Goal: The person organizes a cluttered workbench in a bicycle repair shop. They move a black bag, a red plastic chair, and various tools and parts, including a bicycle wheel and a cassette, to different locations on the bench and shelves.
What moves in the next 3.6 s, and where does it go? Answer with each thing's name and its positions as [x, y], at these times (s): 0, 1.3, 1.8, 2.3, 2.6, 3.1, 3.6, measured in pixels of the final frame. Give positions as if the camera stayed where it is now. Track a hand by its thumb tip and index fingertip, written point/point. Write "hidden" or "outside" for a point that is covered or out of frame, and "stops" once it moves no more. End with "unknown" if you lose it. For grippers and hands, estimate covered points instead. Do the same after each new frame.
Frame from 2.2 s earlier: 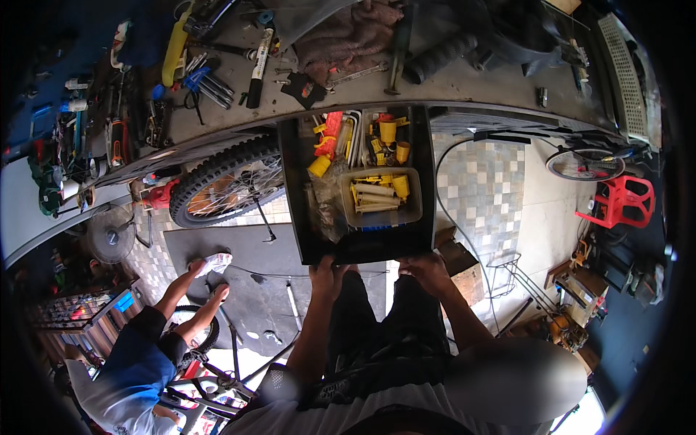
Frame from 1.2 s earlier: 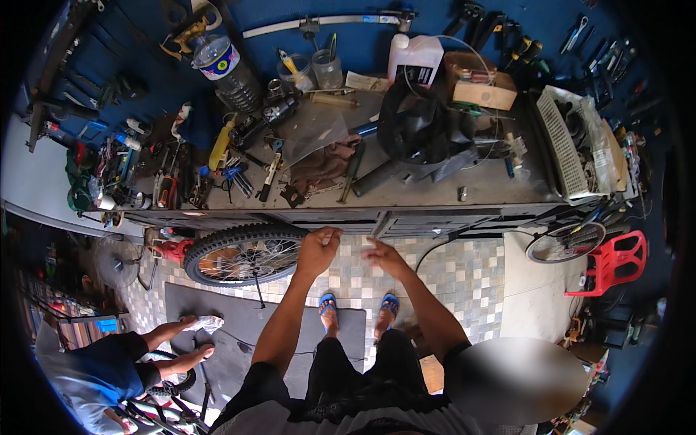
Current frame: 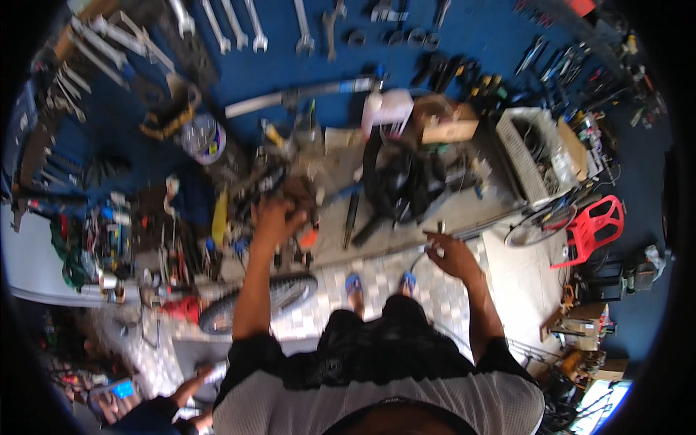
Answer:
brown rag with clear plastic bag: [296, 194] [310, 196] stops
left hand: [300, 208]/[288, 203] outside outside outside outside unknown

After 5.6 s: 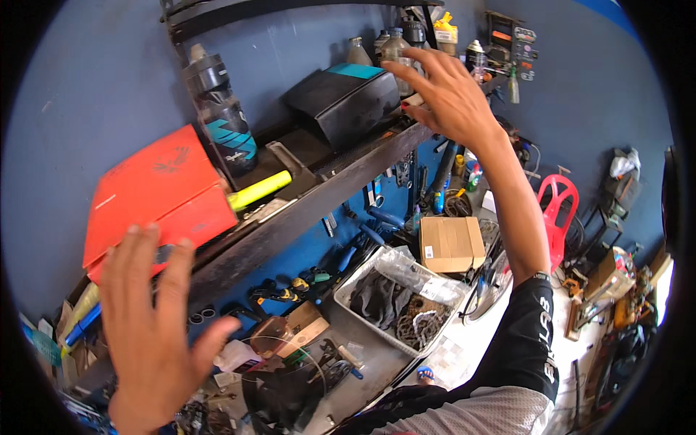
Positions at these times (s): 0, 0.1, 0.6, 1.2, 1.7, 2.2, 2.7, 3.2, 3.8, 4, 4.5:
black box with teal stripe: [343, 103] [344, 100] [380, 30] [316, 125] [325, 119] [325, 119] hidden hidden hidden hidden hidden
thin tan-wall bicycle wheel: [506, 269] [506, 269] [506, 269] [506, 269] [506, 269] [506, 269] [506, 269] [515, 260] [499, 286] [488, 301] [486, 305]
red plastic chair: [556, 217] [556, 217] [556, 217] [556, 217] [556, 217] [556, 217] [556, 217] [556, 217] [548, 227] [544, 232] [545, 239]
left hand: [218, 314]/[174, 239] [305, 292]/[263, 224] [296, 232]/[266, 210] [294, 231]/[276, 206] [284, 230]/[259, 201] [474, 197]/[468, 176] [535, 226]/[531, 220] [527, 258]/[522, 252] [503, 279]/[497, 272] [494, 301]/[484, 295] [488, 301]/[480, 295]
right hand: [417, 105]/[395, 63] [382, 111]/[347, 75] [393, 66]/[394, 2] [344, 154]/[313, 108] [472, 185]/[461, 138] [577, 220]/[574, 214] [594, 255]/[592, 253] [585, 216]/[582, 212] [559, 187]/[558, 173] [556, 188]/[558, 178] [556, 190]/[557, 187]

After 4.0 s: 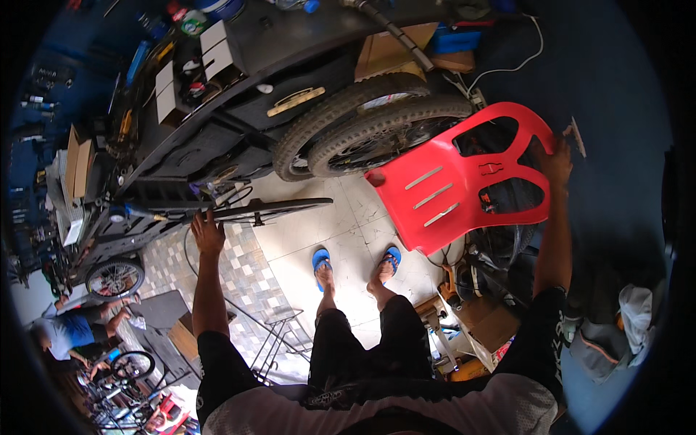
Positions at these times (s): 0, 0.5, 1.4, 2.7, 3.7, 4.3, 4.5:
thin tan-wall bicycle wheel: [252, 209] [239, 213] [233, 210] stops
red plastic chair: [462, 183] [445, 195] [416, 199] [363, 243] [354, 238] [357, 237] [359, 236]
black bicycle wheels with tires: [502, 196] [502, 196] [502, 196] [508, 185] [498, 191] [491, 206] [496, 203]
left hand: [222, 222]/[210, 206] [219, 215]/[209, 202] [510, 247]/[495, 210] [425, 284]/[410, 258] [404, 286]/[398, 276] [402, 283]/[400, 277] [404, 279]/[400, 275]
right hand: [534, 145]/[556, 134] [519, 149]/[533, 145] [456, 268]/[474, 246] [525, 214]/[532, 207] [497, 228]/[515, 212] [488, 241]/[505, 224] [494, 235]/[511, 219]

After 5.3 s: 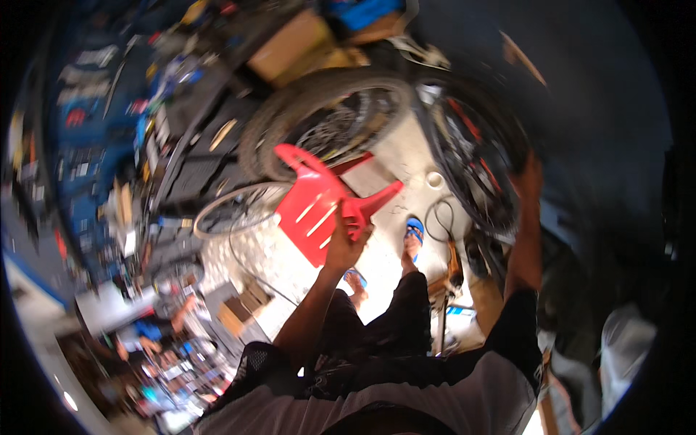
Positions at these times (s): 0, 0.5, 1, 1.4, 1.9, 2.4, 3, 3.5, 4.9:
red plastic chair: [326, 207] [338, 194] stops
black bicycle wheels with tires: [473, 152] [456, 143] stops
left hand: [371, 229]/[339, 200] [238, 301]/[236, 298] [209, 275]/[208, 269] [60, 237]/[61, 237] [42, 187]/[42, 190] [48, 188]/[45, 199] [46, 195]/[47, 204] [46, 193]/[47, 199] [63, 172]/[73, 184]
right hand: [509, 168]/[529, 142] [456, 100]/[466, 74] [165, 145]/[131, 135] unknown

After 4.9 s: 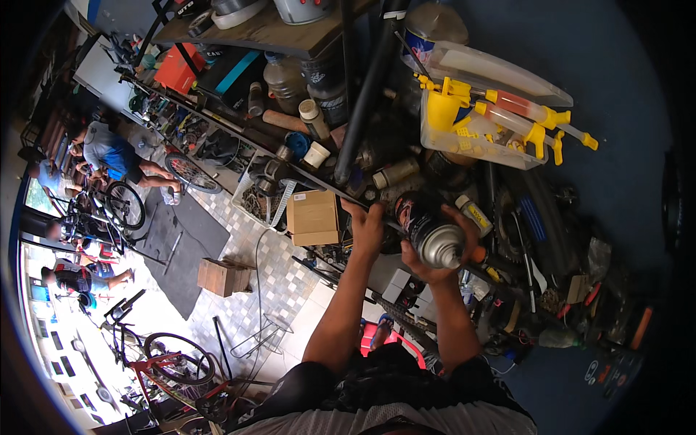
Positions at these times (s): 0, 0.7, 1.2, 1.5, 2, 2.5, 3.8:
black spray can with silver top: [430, 231] [419, 219] [421, 195] [420, 192] [409, 188] [436, 213] [436, 213]
silver and black shock pump: [524, 261] [524, 261] [524, 261] [524, 261] [524, 261] [524, 261] [581, 213]
left hand: [381, 203]/[349, 189] [381, 204]/[367, 192] [390, 199]/[356, 190] [391, 196]/[359, 186] [378, 182]/[355, 178] [359, 170]/[347, 170] [479, 223]/[482, 202]
right hand: [402, 243]/[456, 214] [396, 237]/[445, 200] [406, 217]/[445, 187] [403, 215]/[438, 189] [396, 212]/[431, 180] [423, 258]/[458, 232] [582, 240]/[591, 227]

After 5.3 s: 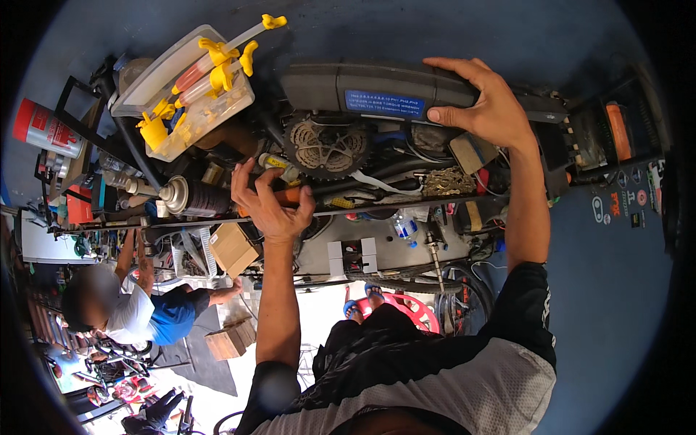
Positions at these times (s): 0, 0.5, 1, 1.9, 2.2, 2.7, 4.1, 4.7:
long black case with blue label: [381, 92] [414, 87] [428, 83] [443, 98] [450, 88] [444, 84] [419, 87] [391, 95]
silver bicycle cassette: [326, 147] [326, 147] [318, 113] [328, 98] [328, 86] [321, 100] [319, 106] [319, 106]
left hand: [305, 184]/[274, 171] [318, 181]/[295, 169] [288, 111]/[286, 102] [300, 77]/[308, 66] [309, 64]/[311, 60] [290, 70]/[296, 70] [262, 180]/[260, 175] [285, 179]/[257, 154]
right hand: [430, 119]/[430, 65] [434, 124]/[460, 86] [435, 125]/[466, 94] [436, 126]/[472, 98] [442, 120]/[478, 94] [440, 120]/[476, 94] [437, 130]/[465, 101] [428, 138]/[451, 104]

